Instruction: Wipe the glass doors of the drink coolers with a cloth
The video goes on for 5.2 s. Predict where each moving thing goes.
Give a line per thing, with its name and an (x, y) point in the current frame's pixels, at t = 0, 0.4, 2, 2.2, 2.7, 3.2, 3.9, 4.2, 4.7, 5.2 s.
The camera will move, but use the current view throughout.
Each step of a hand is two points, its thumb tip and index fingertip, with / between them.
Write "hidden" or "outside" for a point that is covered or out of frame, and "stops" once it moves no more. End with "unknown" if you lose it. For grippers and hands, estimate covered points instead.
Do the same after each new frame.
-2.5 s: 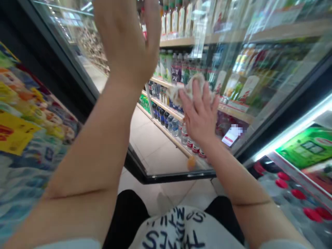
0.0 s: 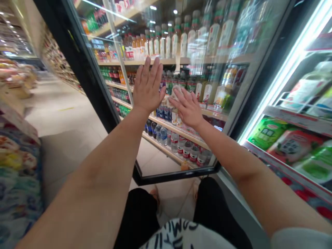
off-white cloth: (180, 97) (180, 99) (157, 112) (159, 114) (170, 116) (166, 115) (117, 100) (180, 107) (139, 122) (150, 97)
left hand: (167, 88)/(161, 64) (165, 109)/(164, 91) (170, 138)/(170, 119) (171, 126)/(172, 114) (173, 121)/(181, 113) (169, 120)/(176, 114) (134, 108)/(118, 92) (181, 114)/(187, 102) (150, 126)/(143, 114) (161, 109)/(159, 93)
right hand: (183, 102)/(175, 91) (184, 104)/(176, 95) (161, 127)/(163, 110) (186, 115)/(192, 101) (184, 116)/(187, 103) (185, 117)/(189, 104) (186, 117)/(190, 105) stops

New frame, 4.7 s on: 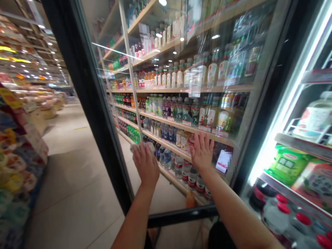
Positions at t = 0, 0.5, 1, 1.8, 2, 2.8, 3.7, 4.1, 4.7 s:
off-white cloth: (143, 149) (155, 124) (145, 105) (171, 121) (176, 115) (202, 112) (187, 123) (187, 116) (187, 120)
left hand: (153, 153)/(147, 141) (165, 136)/(164, 121) (161, 119)/(155, 101) (183, 139)/(175, 113) (177, 126)/(164, 100) (164, 118)/(160, 97) (164, 116)/(159, 97) (163, 116)/(160, 98) (161, 114)/(158, 96)
right hand: (192, 145)/(196, 134) (192, 145)/(195, 133) (187, 126)/(191, 112) (187, 131)/(191, 115) (177, 131)/(172, 118) (197, 130)/(195, 114) (183, 137)/(176, 124) (177, 130)/(175, 116) (185, 133)/(173, 124)

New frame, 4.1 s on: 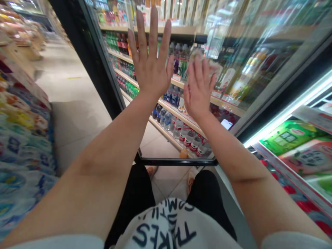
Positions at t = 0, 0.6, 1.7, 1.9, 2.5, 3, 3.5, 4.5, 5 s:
off-white cloth: (203, 65) (202, 71) (258, 44) (221, 69) (243, 28) (259, 39) (264, 66) hidden hidden
left hand: (172, 59)/(172, 22) (169, 56)/(169, 18) (201, 34)/outside (206, 37)/outside (197, 32)/outside (198, 34)/outside (201, 33)/outside (204, 27)/outside (203, 32)/outside
right hand: (188, 84)/(187, 64) (195, 90)/(183, 75) (236, 67)/(239, 43) (207, 82)/(203, 65) (223, 52)/(227, 26) (242, 58)/(247, 36) (249, 79)/(255, 60) (242, 37)/(255, 9) (222, 37)/(229, 7)

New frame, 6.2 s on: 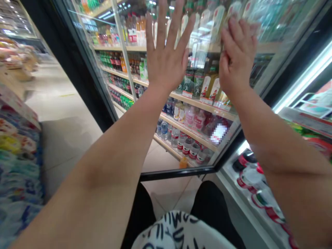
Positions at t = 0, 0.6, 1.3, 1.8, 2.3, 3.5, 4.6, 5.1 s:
off-white cloth: (241, 28) (229, 72) (220, 52) (203, 65) (207, 46) (159, 47) (176, 69) (173, 72)
left hand: (185, 56)/(201, 15) (193, 59)/(201, 14) (187, 56)/(197, 15) (189, 51)/(199, 17) (178, 51)/(188, 22) (173, 79)/(181, 54) (178, 83)/(191, 66) (177, 89)/(189, 74)
right hand: (221, 62)/(217, 36) (217, 88)/(216, 66) (206, 79)/(202, 53) (191, 83)/(186, 61) (194, 70)/(187, 46) (176, 57)/(177, 13) (205, 66)/(208, 39) (206, 66)/(208, 39)

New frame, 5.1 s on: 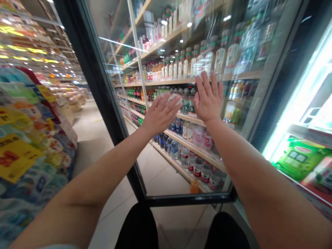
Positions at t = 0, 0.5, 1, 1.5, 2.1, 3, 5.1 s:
off-white cloth: (171, 102) (164, 69) (143, 51) (157, 53) (171, 56) (151, 63) hidden
left hand: (175, 114)/(184, 101) (171, 91)/(178, 75) (159, 82)/(161, 60) (172, 79)/(177, 59) (179, 79)/(188, 61) (162, 89)/(168, 70) unknown

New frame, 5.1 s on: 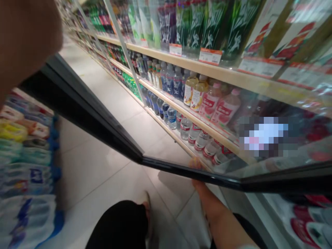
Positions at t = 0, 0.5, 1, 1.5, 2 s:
off-white cloth: hidden hidden (105, 60) (78, 171) hidden
black-framed glass cooler door: (192, 69) (192, 69) (199, 40) hidden hidden

